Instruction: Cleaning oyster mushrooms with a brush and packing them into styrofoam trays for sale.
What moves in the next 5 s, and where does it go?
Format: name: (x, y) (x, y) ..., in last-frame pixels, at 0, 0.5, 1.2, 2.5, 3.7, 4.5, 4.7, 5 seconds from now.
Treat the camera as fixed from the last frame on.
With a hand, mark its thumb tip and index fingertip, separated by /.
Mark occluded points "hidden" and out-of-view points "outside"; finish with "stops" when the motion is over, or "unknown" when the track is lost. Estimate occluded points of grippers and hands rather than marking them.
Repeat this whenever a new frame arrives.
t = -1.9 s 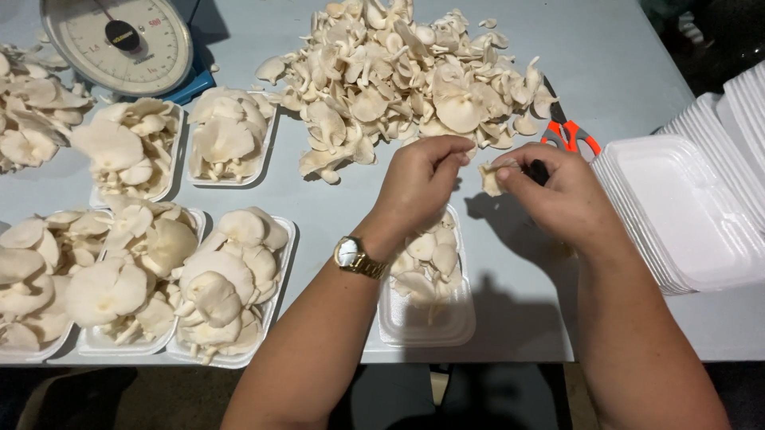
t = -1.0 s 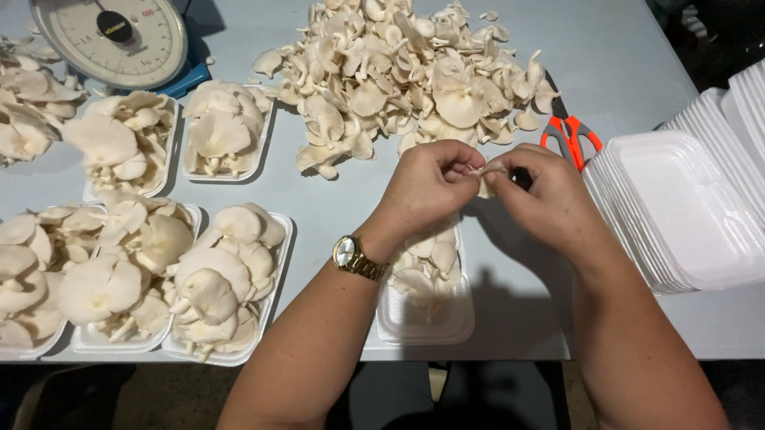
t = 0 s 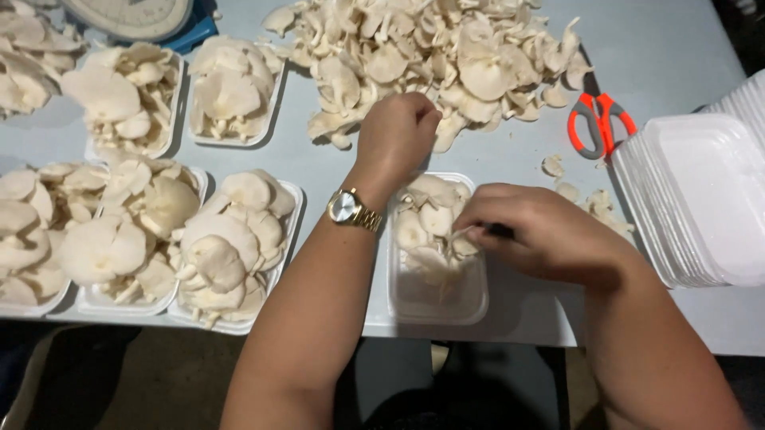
yellow and black brush: (504, 232) (527, 221) (587, 158) (556, 108) (543, 115) (569, 113) (575, 112) (575, 108)
small oyster mushroom: (464, 239) (443, 245) (457, 239) stops
broad oyster mushroom: hidden hidden (428, 103) (458, 85) (461, 84) (464, 105) (456, 106) (451, 105)
left hand: (437, 117)/(434, 120) (428, 119)/(424, 113) (418, 114)/(432, 100) (427, 72)/(428, 65) (465, 129)/(476, 121) (458, 108)/(460, 114) (447, 102)/(453, 111) (430, 60)/(455, 96)
right hand: (466, 233)/(464, 229) (443, 240)/(440, 237) (617, 116)/(596, 135) (579, 94)/(569, 97) (571, 106)/(554, 104) (596, 97)/(585, 104) (602, 96)/(590, 107) (601, 97)/(585, 103)

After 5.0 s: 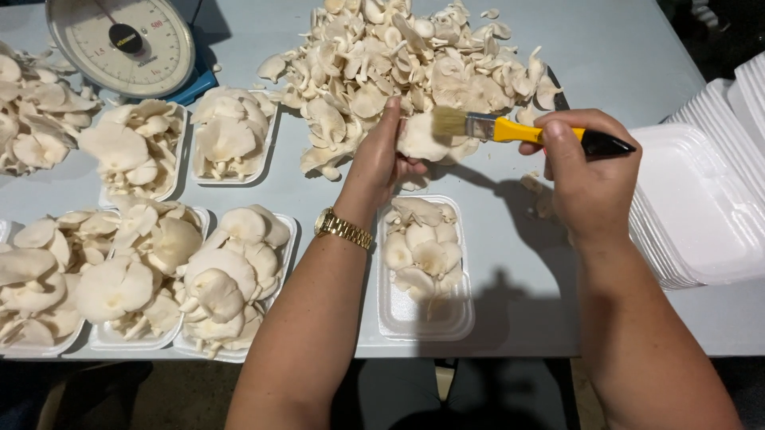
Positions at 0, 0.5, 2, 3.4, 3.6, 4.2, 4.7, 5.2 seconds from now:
yellow and black brush: (528, 133) (518, 127) (524, 128) (512, 139) (510, 142) (499, 141) (549, 136) (566, 130)
broad oyster mushroom: (423, 136) (438, 141) (436, 144) (435, 140) (437, 148) (434, 146) (440, 140) (414, 181)
left hand: (398, 100)/(427, 128) (426, 126)/(437, 139) (414, 148)/(433, 137) (417, 154)/(433, 137) (425, 149)/(438, 142) (420, 125)/(435, 134) (419, 144)/(437, 125) (408, 195)/(405, 198)
right hand: (549, 122)/(537, 128) (531, 128)/(524, 127) (536, 128)/(529, 129) (517, 143)/(513, 144) (522, 142)/(514, 141) (506, 146)/(505, 144) (581, 116)/(568, 125) (585, 111)/(577, 122)

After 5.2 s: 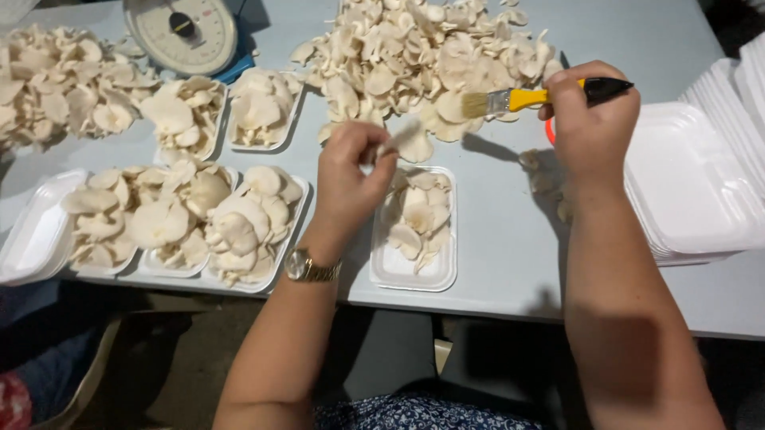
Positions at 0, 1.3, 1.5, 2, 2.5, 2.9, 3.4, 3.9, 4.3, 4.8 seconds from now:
yellow and black brush: (540, 97) (527, 104) (523, 105) (499, 90) (498, 95) (487, 103) (466, 106) (483, 100) (485, 99) (452, 112)
broad oyster mushroom: (402, 140) (419, 204) stops
round oyster mushroom: hidden hidden hidden (384, 90) (410, 101) (413, 103) (414, 105) (435, 154) (440, 153) (415, 112)
left hand: (389, 146)/(387, 148) (403, 82)/(404, 76) (396, 67)/(395, 102) (380, 85)/(382, 82) (404, 100)/(411, 79) (406, 106)/(416, 82) (418, 108)/(420, 88) (429, 145)/(453, 148) (434, 158)/(442, 156) (405, 95)/(415, 83)
right hand: (556, 78)/(551, 89) (544, 89)/(538, 93) (538, 93)/(532, 95) (522, 83)/(512, 83) (515, 94)/(508, 93) (503, 100)/(495, 99) (479, 107)/(478, 102) (493, 96)/(489, 96) (495, 95)/(493, 93) (462, 120)/(463, 110)

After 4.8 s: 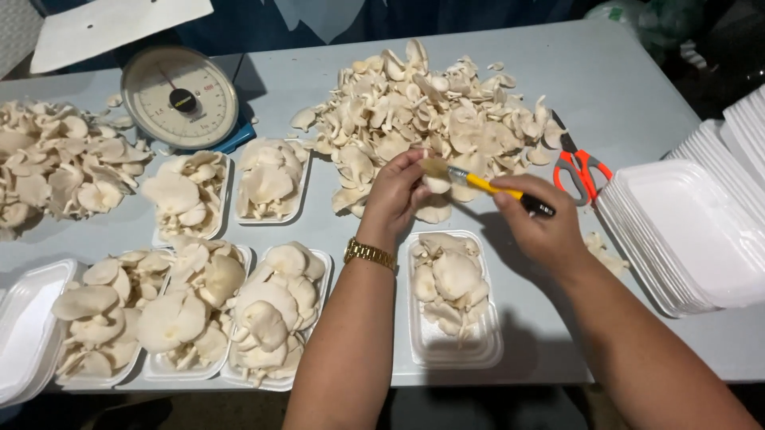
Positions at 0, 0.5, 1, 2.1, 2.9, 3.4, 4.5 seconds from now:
yellow and black brush: (485, 185) (509, 172) (520, 174) (525, 183) (522, 186) (524, 188) (513, 189)
round oyster mushroom: (436, 180) (436, 177) (435, 179) (427, 176) (486, 318) (481, 320) (474, 320)
left hand: (427, 165)/(434, 153) (423, 165)/(427, 158) (421, 163)/(426, 156) (438, 169)/(427, 153) (488, 362)/(502, 356) (472, 358)/(481, 368) (438, 203)/(435, 174)
right hand: (497, 192)/(496, 183) (518, 182)/(515, 175) (535, 177)/(526, 174) (543, 175)/(535, 180) (537, 181)/(531, 183) (536, 183)/(530, 187) (521, 180)/(516, 184)

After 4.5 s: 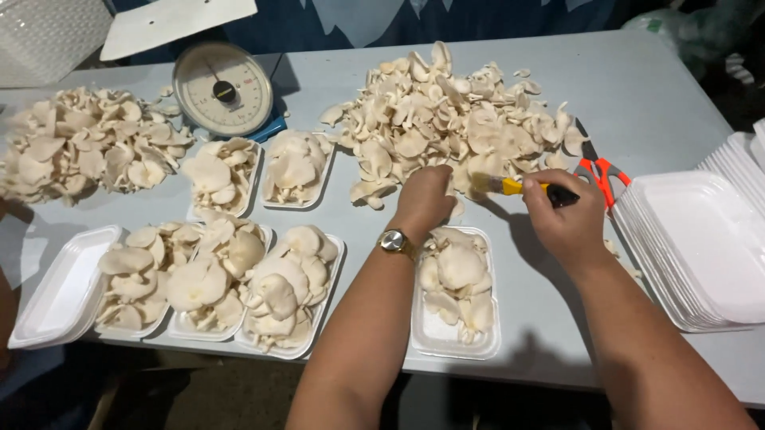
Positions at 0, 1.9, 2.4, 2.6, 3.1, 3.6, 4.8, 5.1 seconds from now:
yellow and black brush: (520, 188) (505, 169) (507, 173) (507, 174) (509, 179) (540, 169) (556, 167) (549, 171)
pale oyster mushroom: hidden (456, 161) (461, 167) (473, 160) (453, 168) (444, 162) (453, 165) (493, 300)
left hand: (451, 200)/(450, 173) (442, 157)/(441, 150) (438, 170)/(449, 161) (464, 171)/(465, 157) (443, 171)/(453, 163) (437, 167)/(437, 157) (444, 164)/(436, 172) (475, 290)/(479, 275)
right hand: (528, 179)/(524, 183) (515, 156)/(515, 161) unknown

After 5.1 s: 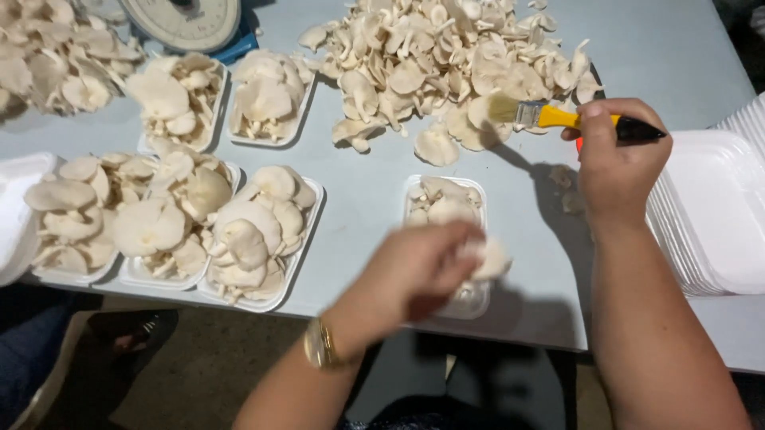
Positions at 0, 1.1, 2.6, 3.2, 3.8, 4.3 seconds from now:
yellow and black brush: (569, 119) (552, 121) (558, 120) (577, 109) (559, 117) (548, 116)
pale oyster mushroom: (488, 259) (461, 273) stops
white oyster mushroom: hidden (379, 21) (458, 109) (454, 114) (463, 120) (465, 130)
left hand: (475, 251)/(480, 234) (422, 50)/(403, 33) (446, 117)/(452, 88) (436, 116)/(442, 101) (449, 138)/(468, 108) (455, 133)/(465, 116)
right hand: (593, 105)/(584, 113) (566, 117)/(560, 119) (588, 103)/(572, 110) (609, 96)/(592, 104) (594, 100)/(575, 114) (589, 100)/(571, 106)

